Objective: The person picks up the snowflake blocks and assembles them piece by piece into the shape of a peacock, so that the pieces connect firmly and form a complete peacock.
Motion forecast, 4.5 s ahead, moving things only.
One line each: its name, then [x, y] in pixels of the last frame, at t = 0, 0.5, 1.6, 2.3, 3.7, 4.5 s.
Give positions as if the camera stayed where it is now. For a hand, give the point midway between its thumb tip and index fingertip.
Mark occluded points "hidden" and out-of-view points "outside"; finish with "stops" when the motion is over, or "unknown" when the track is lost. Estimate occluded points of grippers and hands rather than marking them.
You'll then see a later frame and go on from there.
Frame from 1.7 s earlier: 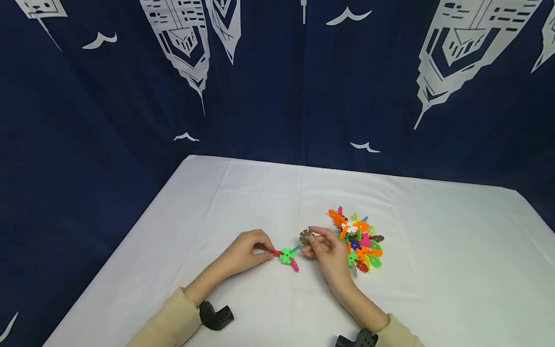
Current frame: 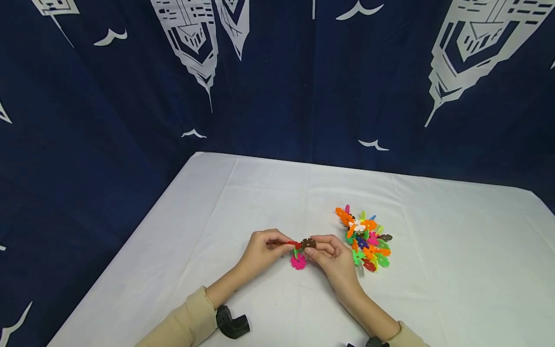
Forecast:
brown snowflake block: [308, 245] [308, 247] [304, 251] [304, 247] [299, 246] [280, 244]
small red, green and pink snowflake assembly: [297, 254] [297, 255] [293, 255] [293, 255] [290, 257] [286, 259]
left hand: [300, 247] [300, 248] [298, 253] [300, 245] [294, 246] [280, 249]
right hand: [315, 244] [310, 246] [307, 255] [313, 245] [392, 239] [385, 238]

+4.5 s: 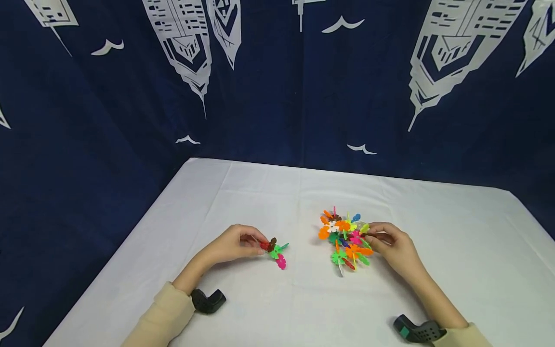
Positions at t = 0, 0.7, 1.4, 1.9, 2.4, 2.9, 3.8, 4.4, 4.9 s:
small red, green and pink snowflake assembly: [276, 254] [287, 264] stops
large multicolored snowflake peacock assembly: [344, 239] [336, 239] [332, 243] [328, 243] [325, 247] [329, 247] [330, 246] [327, 249] [323, 251]
left hand: [272, 249] [280, 231] [341, 227] [339, 229] [340, 236] [341, 236] [329, 241] [325, 239] [320, 241]
right hand: [373, 236] [358, 229] [359, 220] [347, 230] [336, 226] [354, 238] [350, 246] [343, 263] [332, 243]

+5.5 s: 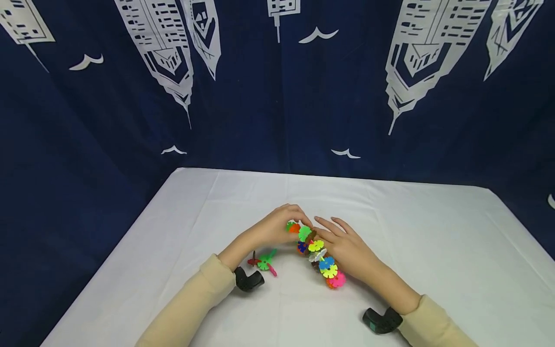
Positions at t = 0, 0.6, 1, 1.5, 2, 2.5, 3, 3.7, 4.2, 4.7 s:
brown snowflake block: hidden [253, 257] [271, 246] [303, 244] stops
small red, green and pink snowflake assembly: [264, 262] [264, 262] [270, 257] [287, 253] [291, 252] [293, 252] [294, 251] [296, 247] [296, 248] [291, 248]
left hand: [312, 233] [262, 253] [274, 252] [300, 247] [303, 249] [305, 249] [304, 251] [302, 247] stops
right hand: [330, 248] [347, 254] [340, 252] [343, 251] [341, 250] [340, 249] [336, 246] [343, 248] [342, 251] [340, 253]

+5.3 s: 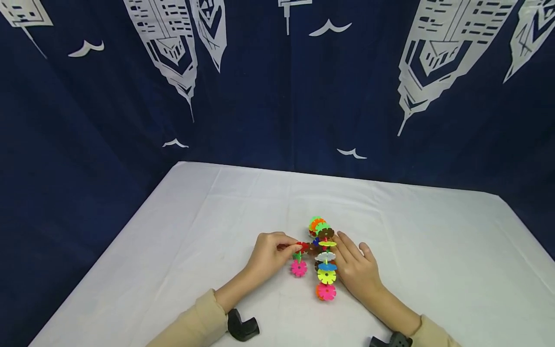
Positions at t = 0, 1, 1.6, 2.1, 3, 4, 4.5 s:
brown snowflake block: [313, 250] [300, 239] [304, 220] [304, 220] hidden hidden hidden
small red, green and pink snowflake assembly: [299, 258] [291, 246] [296, 226] [295, 226] hidden hidden hidden
large multicolored snowflake peacock assembly: [323, 253] [314, 245] [316, 226] [315, 226] [312, 229] [309, 216] [305, 215]
left hand: [307, 247] [304, 243] [307, 224] [303, 225] [290, 209] unknown
right hand: [343, 248] [336, 251] [336, 231] [339, 233] [324, 254] [317, 238] [317, 241]

